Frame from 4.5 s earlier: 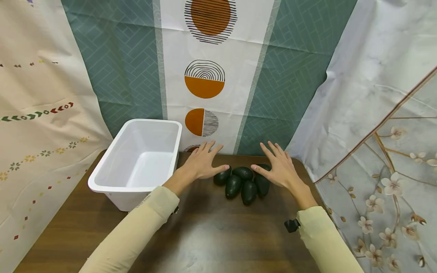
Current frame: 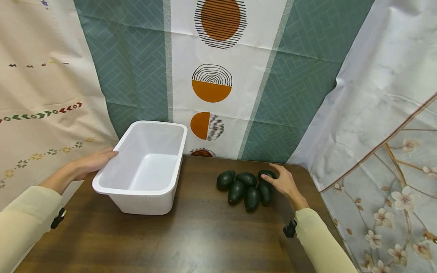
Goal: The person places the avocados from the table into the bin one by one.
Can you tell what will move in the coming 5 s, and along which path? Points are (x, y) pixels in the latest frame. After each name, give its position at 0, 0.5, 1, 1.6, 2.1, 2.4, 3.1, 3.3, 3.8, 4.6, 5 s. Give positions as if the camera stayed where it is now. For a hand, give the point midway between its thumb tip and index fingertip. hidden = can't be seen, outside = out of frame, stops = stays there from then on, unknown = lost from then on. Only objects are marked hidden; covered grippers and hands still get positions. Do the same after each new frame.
dark green avocado: (267, 175) (266, 176) (267, 175) (267, 176) (268, 176) (267, 176) (263, 171) (261, 170) (257, 168) (244, 164) (236, 163)
right hand: (265, 170) (267, 172) (267, 174) (268, 175) (269, 175) (268, 175) (262, 169) (260, 168) (256, 167) (243, 163) (235, 162)

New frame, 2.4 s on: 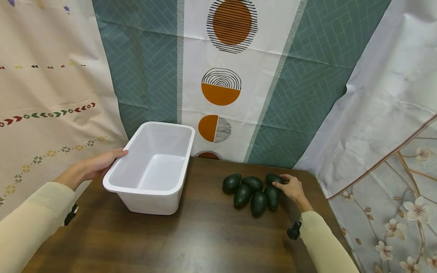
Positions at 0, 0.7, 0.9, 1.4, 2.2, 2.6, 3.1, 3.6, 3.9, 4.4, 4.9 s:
dark green avocado: (274, 180) (270, 175) (268, 174) (264, 172) (252, 167) (243, 166) (237, 165) (230, 167) (226, 168) (220, 168) (214, 167)
right hand: (275, 179) (268, 173) (266, 172) (263, 171) (250, 166) (242, 165) (234, 164) (228, 166) (224, 167) (218, 168) (212, 165)

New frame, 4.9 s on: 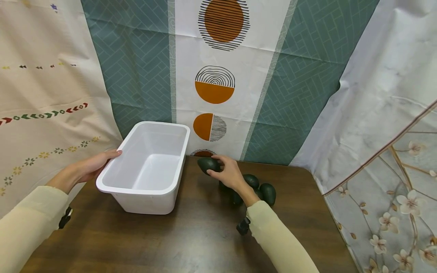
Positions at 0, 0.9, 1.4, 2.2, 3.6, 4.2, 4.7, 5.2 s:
dark green avocado: (209, 165) (196, 155) (189, 153) (173, 153) (150, 157) (153, 148) (156, 150) (134, 195)
right hand: (207, 164) (198, 154) (192, 151) (177, 150) (161, 156) (165, 148) (168, 149) (174, 151)

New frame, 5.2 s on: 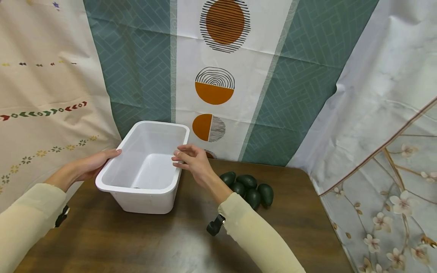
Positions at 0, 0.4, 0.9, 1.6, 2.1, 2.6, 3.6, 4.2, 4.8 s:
right hand: (174, 151) (178, 154) (186, 157) (201, 163) (206, 165) (213, 167) (220, 173) (221, 176) (221, 179)

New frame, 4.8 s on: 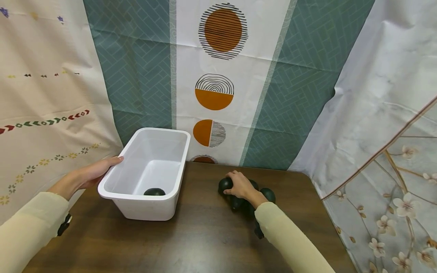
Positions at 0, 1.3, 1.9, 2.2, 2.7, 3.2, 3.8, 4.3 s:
dark green avocado: (227, 187) (226, 184) (223, 184) (227, 183) (228, 182) (223, 179) (211, 178) (205, 178)
right hand: (222, 184) (221, 186) (221, 185) (222, 185) (222, 184) (216, 184) (205, 184) (200, 184)

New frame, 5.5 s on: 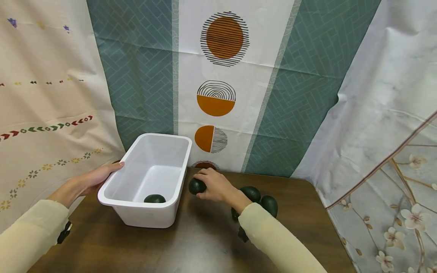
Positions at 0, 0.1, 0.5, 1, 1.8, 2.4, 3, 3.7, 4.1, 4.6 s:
dark green avocado: (197, 186) (198, 184) (197, 179) (196, 175) (195, 169) (191, 167) (184, 166) (176, 169) (174, 170) (171, 167)
right hand: (193, 186) (193, 185) (192, 179) (191, 176) (190, 170) (186, 168) (179, 167) (172, 170) (169, 171) (167, 168)

